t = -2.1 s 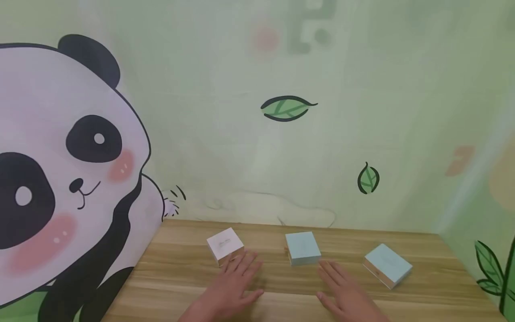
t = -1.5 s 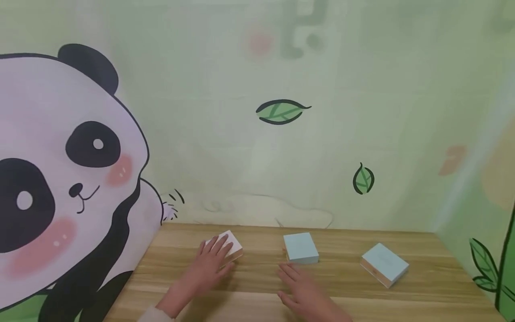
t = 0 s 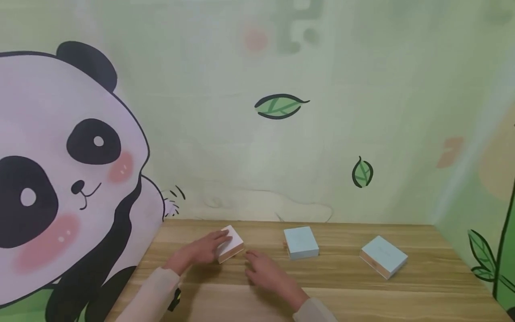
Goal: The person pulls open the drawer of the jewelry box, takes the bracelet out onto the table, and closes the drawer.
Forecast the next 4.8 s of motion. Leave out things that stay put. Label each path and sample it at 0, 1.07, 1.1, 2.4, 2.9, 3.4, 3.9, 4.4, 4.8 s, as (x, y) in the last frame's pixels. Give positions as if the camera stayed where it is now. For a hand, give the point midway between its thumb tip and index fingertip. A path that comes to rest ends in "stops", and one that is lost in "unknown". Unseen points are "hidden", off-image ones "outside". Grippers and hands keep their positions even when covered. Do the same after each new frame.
right hand: (243, 254) (244, 239) (244, 239) (240, 237) (240, 239) (245, 239) (253, 239) (261, 238) (262, 237)

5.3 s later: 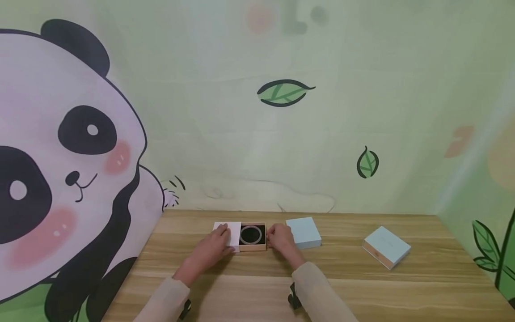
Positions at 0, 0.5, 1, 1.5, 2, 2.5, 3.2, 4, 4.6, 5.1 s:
pale bangle bracelet: (251, 234) (251, 234) (251, 234) (250, 234) (248, 234) (248, 234) (247, 233) (248, 231) (247, 257) (248, 265)
right hand: (265, 229) (265, 226) (250, 217) (241, 226) (239, 230) (240, 232) (239, 231) (241, 227) (238, 251) (241, 262)

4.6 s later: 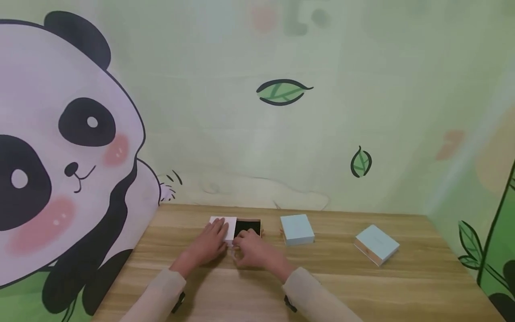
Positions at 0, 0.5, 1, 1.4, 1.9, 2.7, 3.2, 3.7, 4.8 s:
right hand: (233, 245) (237, 256) (236, 255) (249, 227) (257, 227) (247, 225) (235, 224) (235, 226) (243, 252)

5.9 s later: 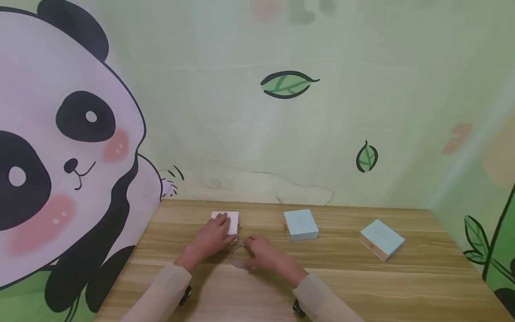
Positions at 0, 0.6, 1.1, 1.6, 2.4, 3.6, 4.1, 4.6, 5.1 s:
pink jewelry box: (225, 225) (230, 224) (235, 223) (240, 225) stops
left hand: (232, 222) (234, 226) (234, 227) (236, 228) (216, 233) (289, 262) (295, 232) (309, 227) (304, 226)
right hand: (242, 247) (266, 245) (277, 247) (273, 251) (279, 249) (310, 244) (315, 244) stops

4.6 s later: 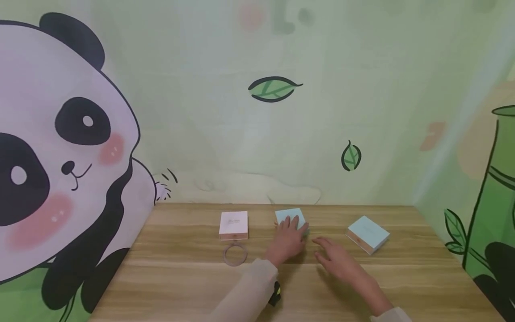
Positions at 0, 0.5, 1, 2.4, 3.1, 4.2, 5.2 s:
left hand: (299, 226) (295, 225) (295, 227) (293, 224) (297, 225) (292, 224) (290, 221)
right hand: (307, 239) (306, 239) (309, 239) (309, 231) (301, 218) (301, 219) (316, 221)

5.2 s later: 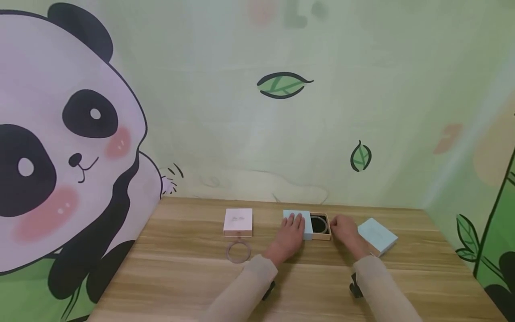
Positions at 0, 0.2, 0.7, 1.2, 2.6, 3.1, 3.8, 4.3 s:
right hand: (322, 221) (327, 222) (326, 218) (310, 215) (305, 221) (304, 221) (307, 218) (306, 226)

